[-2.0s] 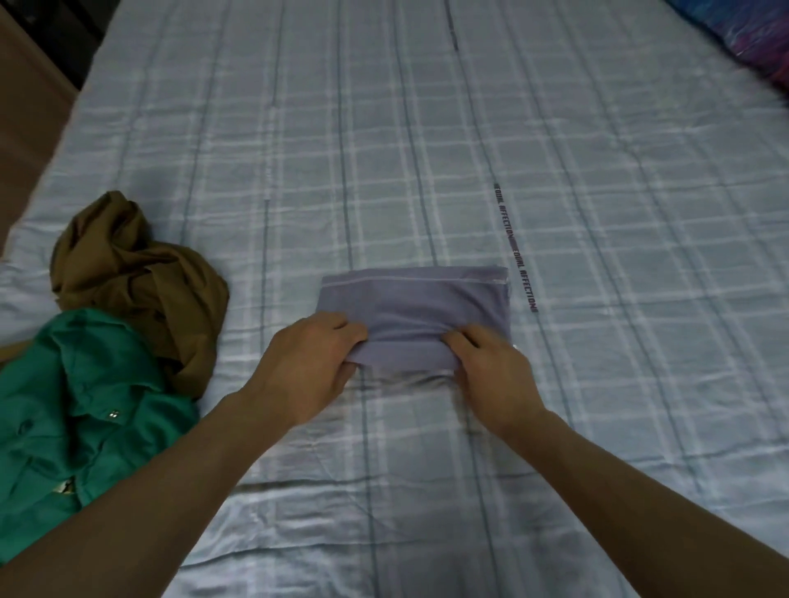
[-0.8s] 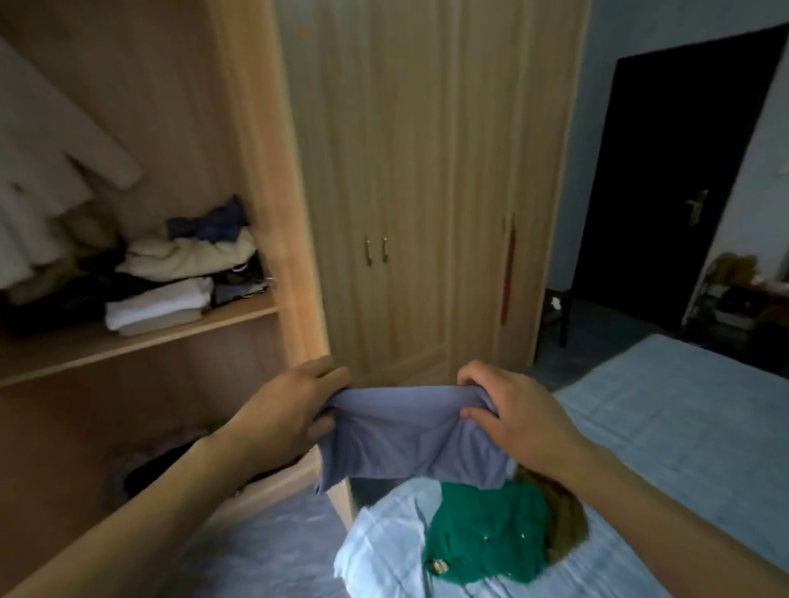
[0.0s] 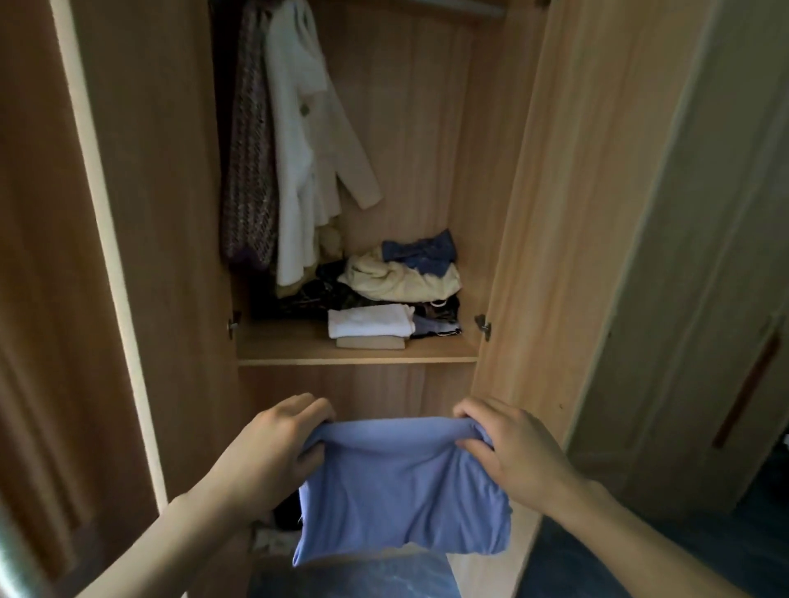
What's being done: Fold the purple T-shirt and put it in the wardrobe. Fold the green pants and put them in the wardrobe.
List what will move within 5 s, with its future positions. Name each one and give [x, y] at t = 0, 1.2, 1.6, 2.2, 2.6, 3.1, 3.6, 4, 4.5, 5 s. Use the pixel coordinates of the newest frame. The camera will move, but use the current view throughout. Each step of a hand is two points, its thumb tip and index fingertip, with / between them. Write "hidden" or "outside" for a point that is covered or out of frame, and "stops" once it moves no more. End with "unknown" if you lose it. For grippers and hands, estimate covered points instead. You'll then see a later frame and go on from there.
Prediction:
purple T-shirt: [402, 485] [385, 303] [377, 299] [373, 314] [373, 317] [373, 316] [373, 316] [373, 316] hidden hidden
left hand: [317, 451]/[329, 432] [353, 286]/[357, 288] [346, 282]/[349, 284] [372, 298]/[367, 297] [371, 306]/[366, 306] [370, 306]/[367, 304] [407, 305]/[407, 309] [480, 342]/[497, 346] [629, 540]/[650, 543] outside
right hand: [462, 441]/[461, 428] [412, 292]/[411, 291] [400, 284]/[399, 285] [377, 306]/[380, 302] [379, 308]/[382, 305] [380, 310]/[381, 302] [411, 312]/[427, 306] [484, 346]/[516, 343] [678, 593]/outside outside

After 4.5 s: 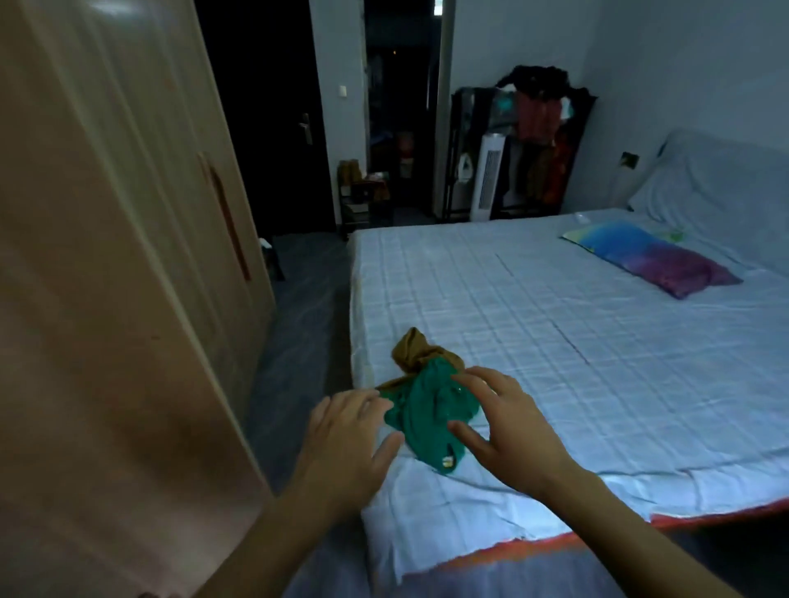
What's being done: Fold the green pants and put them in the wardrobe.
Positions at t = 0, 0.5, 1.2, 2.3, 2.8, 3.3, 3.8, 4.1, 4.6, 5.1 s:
green pants: [432, 412] [432, 412] [432, 412] [433, 410] [435, 396] [460, 345] [486, 327] [530, 309] [567, 284] [557, 294]
left hand: [402, 432]/[390, 407] [486, 400]/[468, 386] [433, 399]/[422, 390] [433, 465]/[432, 462] [433, 441]/[431, 436] [442, 303]/[447, 296] [501, 241]/[510, 236] [539, 209]/[548, 206] [547, 186]/[558, 181] [499, 213]/[501, 211]
right hand: [450, 420]/[454, 379] [551, 396]/[547, 365] [471, 387]/[460, 372] [479, 424]/[465, 417] [476, 402]/[461, 388] [451, 335]/[447, 328] [499, 270]/[500, 272] [563, 263]/[553, 257] [632, 235]/[625, 229] [643, 217]/[640, 215]

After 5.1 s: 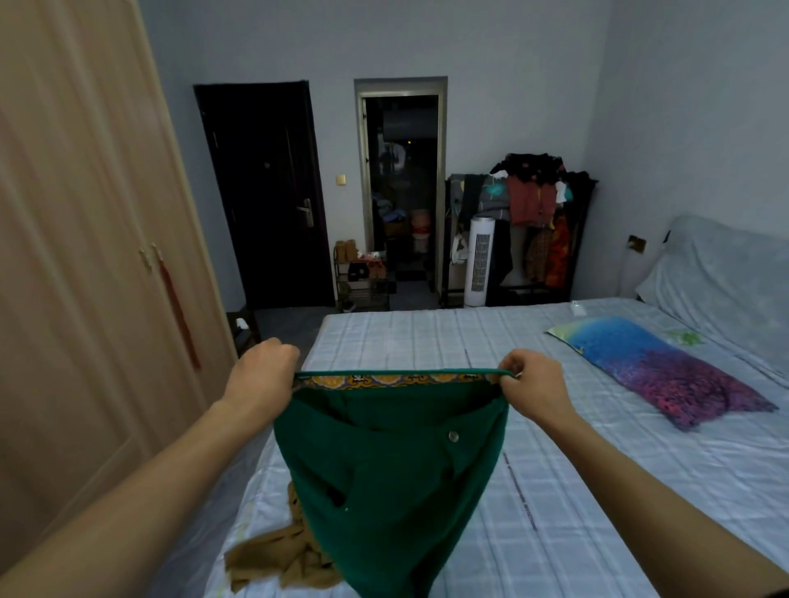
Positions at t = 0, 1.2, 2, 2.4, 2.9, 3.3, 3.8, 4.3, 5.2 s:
green pants: [392, 481] [396, 477] [393, 506] [384, 507] [383, 508] [383, 504] [378, 505] [379, 517] [380, 515]
left hand: [286, 374]/[286, 372] [271, 424]/[278, 420] [265, 414]/[281, 432] [260, 425]/[270, 433] [269, 458]/[247, 446] [260, 431]/[271, 430] [247, 437]/[253, 437] [251, 478]/[230, 478] [257, 450]/[255, 449]
right hand: [507, 379]/[500, 377] [495, 349]/[483, 349] [520, 410]/[513, 421] [487, 438]/[482, 425] [503, 420]/[500, 415] [492, 420]/[482, 415] [491, 421]/[485, 419] [494, 432]/[488, 426] [491, 421]/[490, 424]

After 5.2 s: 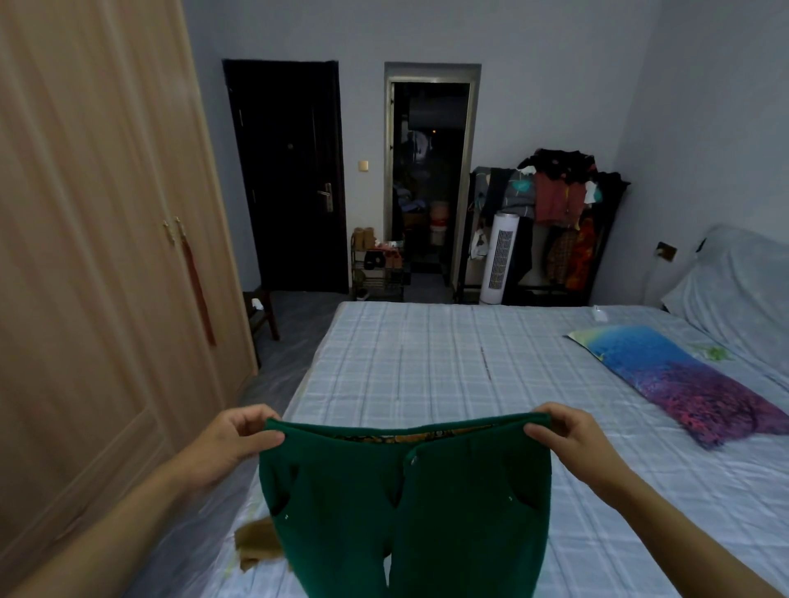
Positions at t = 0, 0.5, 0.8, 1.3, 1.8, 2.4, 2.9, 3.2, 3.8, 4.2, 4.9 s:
green pants: [407, 515] [406, 509] [421, 516] [433, 523] [427, 507] [464, 424] [537, 429] [542, 394] [491, 297] [485, 355] [469, 528]
left hand: [285, 438]/[283, 437] [345, 398]/[335, 399] [410, 406]/[401, 407] [394, 419]/[397, 398] [380, 433]/[385, 403] [440, 287]/[444, 258] [490, 326]/[492, 317] [507, 303]/[501, 291] [468, 206]/[467, 198] [458, 343]/[457, 331] [446, 562]/[442, 547]
right hand: [527, 428]/[526, 430] [458, 399]/[467, 404] [418, 402]/[425, 407] [438, 421]/[437, 417] [465, 393]/[458, 387] [550, 283]/[554, 267] [609, 308]/[610, 296] [610, 297]/[603, 284] [550, 205]/[552, 201] [541, 347]/[543, 339] [531, 547]/[530, 545]

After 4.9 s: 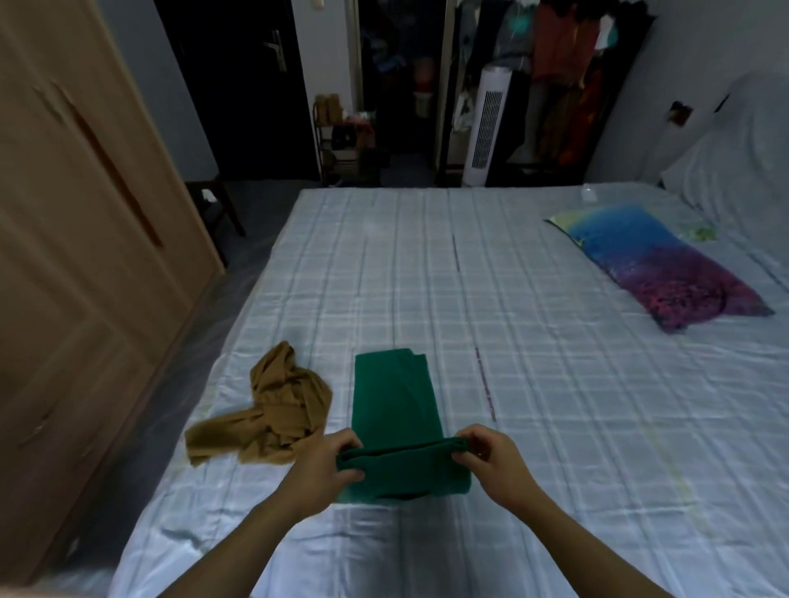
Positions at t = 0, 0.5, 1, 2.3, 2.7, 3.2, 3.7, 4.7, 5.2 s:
green pants: [399, 434] [391, 405] [391, 391] [392, 413] [392, 413] [391, 395] [390, 369] stops
left hand: [362, 475]/[358, 462] [351, 377]/[348, 370] [365, 336]/[360, 334] [382, 447]/[382, 423] [370, 481]/[372, 452] [359, 425]/[362, 420] [357, 345]/[356, 338] [379, 380]/[377, 369] [355, 405]/[368, 383]
right hand: [457, 454]/[454, 454] [426, 365]/[426, 363] [417, 332]/[418, 331] [397, 436]/[400, 410] [411, 472]/[414, 439] [428, 431]/[420, 423] [416, 344]/[420, 342] [400, 373]/[406, 355] [407, 392]/[402, 374]

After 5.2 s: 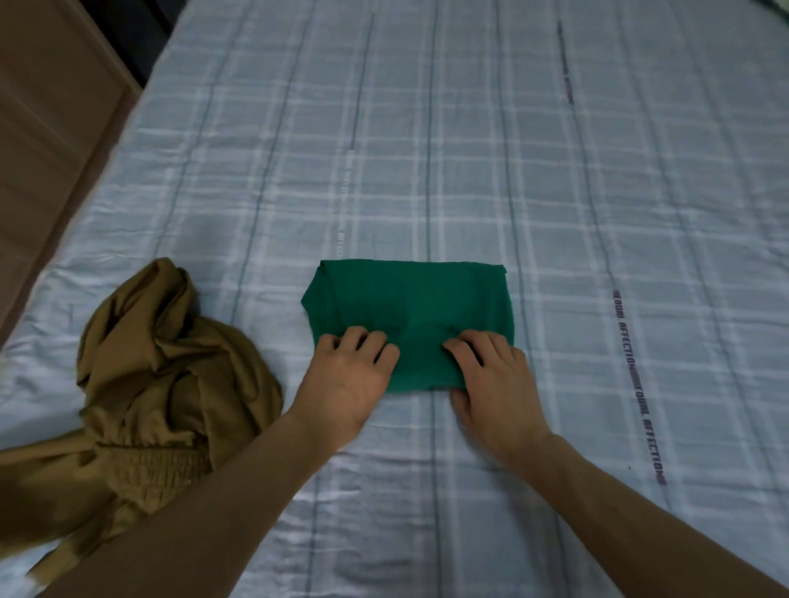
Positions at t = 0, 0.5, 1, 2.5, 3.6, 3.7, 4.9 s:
green pants: [412, 323] [428, 411] hidden hidden hidden hidden hidden
left hand: [339, 410]/[370, 364] [304, 400]/[330, 351] unknown
right hand: [459, 391]/[449, 348] [540, 385]/[517, 338] unknown

